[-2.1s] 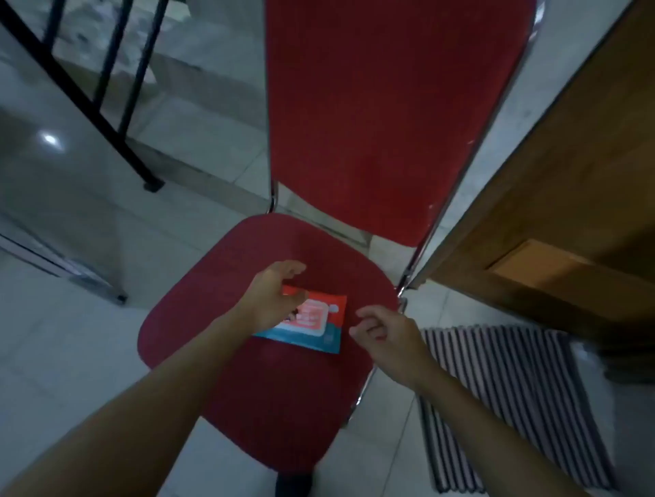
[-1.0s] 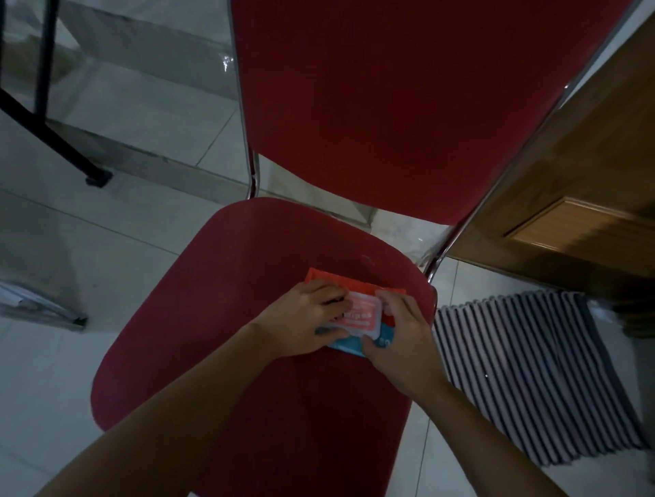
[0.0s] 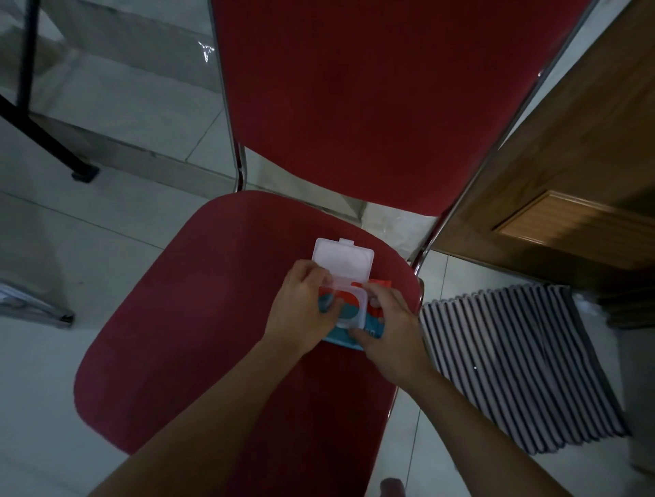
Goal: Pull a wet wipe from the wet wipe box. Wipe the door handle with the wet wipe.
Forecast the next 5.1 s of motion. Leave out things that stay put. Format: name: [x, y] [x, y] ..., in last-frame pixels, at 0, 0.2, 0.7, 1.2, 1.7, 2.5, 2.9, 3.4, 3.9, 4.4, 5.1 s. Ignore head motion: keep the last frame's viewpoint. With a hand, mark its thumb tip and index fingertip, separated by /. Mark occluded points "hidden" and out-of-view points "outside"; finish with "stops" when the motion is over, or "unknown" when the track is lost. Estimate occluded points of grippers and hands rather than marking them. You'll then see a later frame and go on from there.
red and teal wet wipe pack: [341, 308] [338, 308] [331, 310] [333, 310] [337, 309] [333, 309] [336, 307] [339, 307] [340, 310] [342, 310] [453, 363]
white wet wipe: hidden hidden [323, 300] [330, 293] [349, 263] [382, 333] [382, 339] [384, 342] [396, 348] [382, 379] outside
left hand: [339, 299]/[330, 275] [308, 285]/[321, 256] [301, 284]/[316, 253] [302, 285]/[317, 253] [302, 287]/[317, 254] [297, 289]/[321, 259] [327, 293]/[321, 259] [351, 301]/[316, 234] [307, 306]/[330, 288] [332, 314]/[327, 297] outside
right hand: [349, 328]/[358, 280] [346, 326]/[356, 272] [331, 297]/[327, 294] [341, 279]/[335, 286] [368, 250]/[364, 256] [371, 299]/[366, 283] [368, 310]/[362, 281] [369, 315]/[361, 282] [384, 324]/[370, 290] [373, 354]/[355, 314] outside

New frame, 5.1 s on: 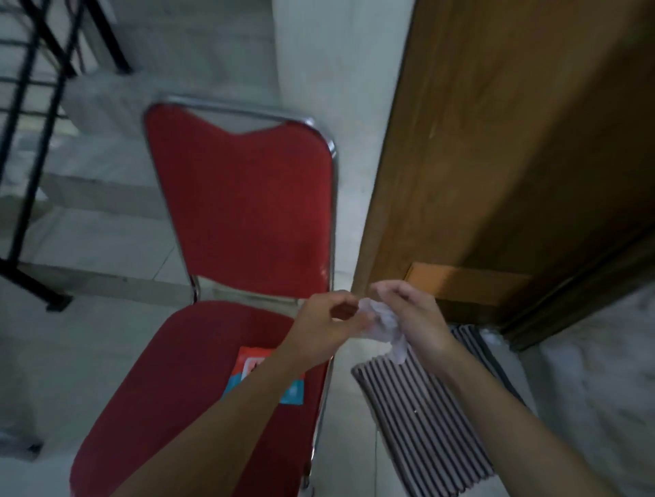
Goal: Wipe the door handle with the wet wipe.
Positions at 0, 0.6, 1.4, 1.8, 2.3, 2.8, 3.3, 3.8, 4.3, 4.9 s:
white wet wipe: [384, 324] outside outside outside outside outside outside outside outside outside
left hand: [374, 314]/[369, 316] outside outside outside outside outside outside outside outside outside
right hand: [378, 290]/[368, 290] outside outside outside outside outside outside outside outside outside

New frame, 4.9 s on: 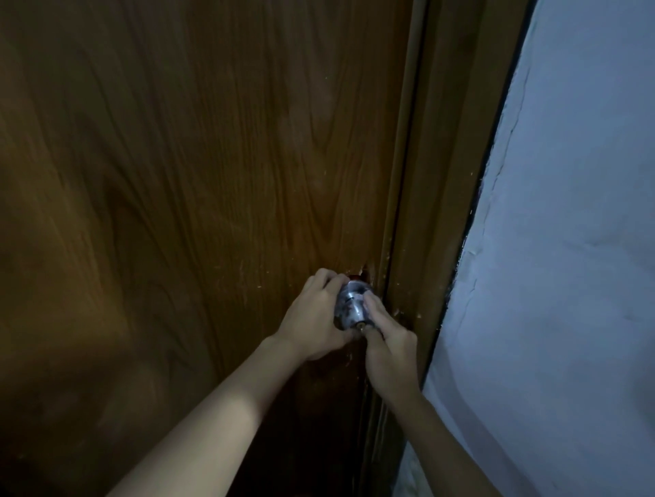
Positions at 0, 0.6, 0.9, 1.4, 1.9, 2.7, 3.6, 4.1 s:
white wet wipe: [362, 294] [365, 311] [371, 322] [361, 308] [373, 316] [378, 327] [343, 327] [372, 333]
left hand: [364, 327]/[352, 269] [360, 340]/[350, 270] [360, 339]/[350, 270] [362, 341]/[351, 271] [363, 339]/[351, 272] [363, 340]/[352, 273] [354, 359]/[351, 273] [352, 359]/[349, 272]
right hand: [370, 319]/[367, 289] [368, 326]/[369, 296] [371, 327]/[374, 301] [371, 321]/[366, 291] [363, 321]/[368, 289] [361, 328]/[369, 304] [357, 348]/[349, 332] [365, 333]/[371, 300]

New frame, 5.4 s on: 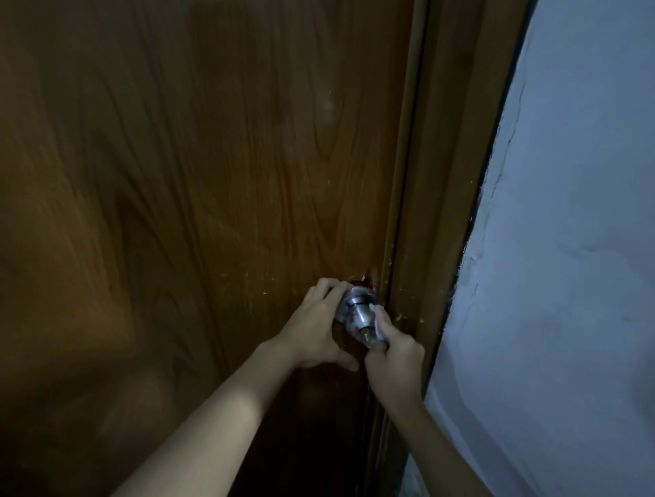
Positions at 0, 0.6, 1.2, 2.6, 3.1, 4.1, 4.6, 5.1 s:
white wet wipe: [378, 328] [377, 325] [366, 317] [364, 377] [330, 352] [351, 314] [351, 335] [353, 336]
left hand: [361, 365]/[354, 279] [358, 362]/[350, 278] [357, 361]/[351, 278] [355, 361]/[351, 318] [327, 345]/[327, 323] [350, 319]/[357, 323] [348, 330]/[358, 325] [350, 331]/[362, 322]
right hand: [379, 340]/[377, 303] [374, 336]/[371, 302] [352, 334]/[357, 286] [372, 381]/[365, 365] [366, 368]/[353, 352] [371, 341]/[366, 302] [373, 330]/[366, 296] [368, 315]/[365, 293]

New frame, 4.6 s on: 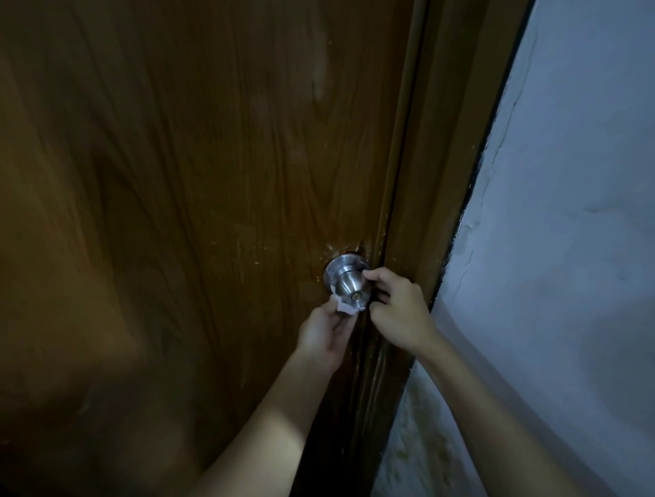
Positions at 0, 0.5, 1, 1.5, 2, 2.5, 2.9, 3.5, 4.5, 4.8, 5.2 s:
white wet wipe: [345, 304] [347, 306] [352, 308] [350, 310] [364, 270] [347, 256] [349, 255] [351, 261] [362, 264] [361, 263] [359, 261]
left hand: [343, 300]/[352, 295] [344, 301]/[356, 292] [354, 302]/[372, 291] [358, 307]/[371, 295] [327, 280]/[349, 285] [351, 288]/[332, 247] [351, 281]/[336, 244] [355, 291]/[343, 242] [340, 307]/[356, 243] [336, 315]/[354, 245] [336, 316]/[351, 246]
right hand: [368, 299]/[361, 266] [363, 284]/[360, 263] [359, 295]/[368, 254] [362, 301]/[372, 259] [374, 278]/[372, 267] [361, 250]/[358, 244] [348, 265]/[356, 235] [355, 269]/[355, 250] [357, 265]/[355, 256] [388, 275]/[358, 281] [368, 262]/[361, 251]

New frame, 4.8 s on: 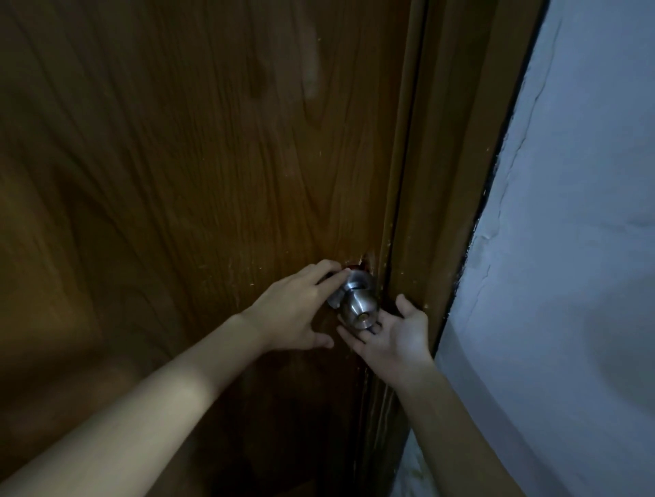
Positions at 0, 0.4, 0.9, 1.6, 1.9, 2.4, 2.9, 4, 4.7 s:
white wet wipe: [365, 279] [362, 277] [373, 293] [336, 302] [334, 300] [337, 285] [339, 285] hidden [334, 300]
left hand: [340, 339]/[356, 260] [340, 340]/[353, 261] [338, 341]/[353, 262] [327, 333]/[335, 293] [331, 297]/[342, 311] [339, 281]/[337, 288] [343, 278]/[334, 283] [378, 260]/[368, 258] [331, 297]/[331, 304]
right hand: [395, 291]/[363, 296] [373, 280]/[364, 266] [398, 300]/[370, 297] [384, 302]/[330, 311] [372, 301]/[337, 310] [367, 296]/[363, 280] [362, 297]/[362, 281] [356, 304]/[358, 286] [352, 302]/[355, 293]

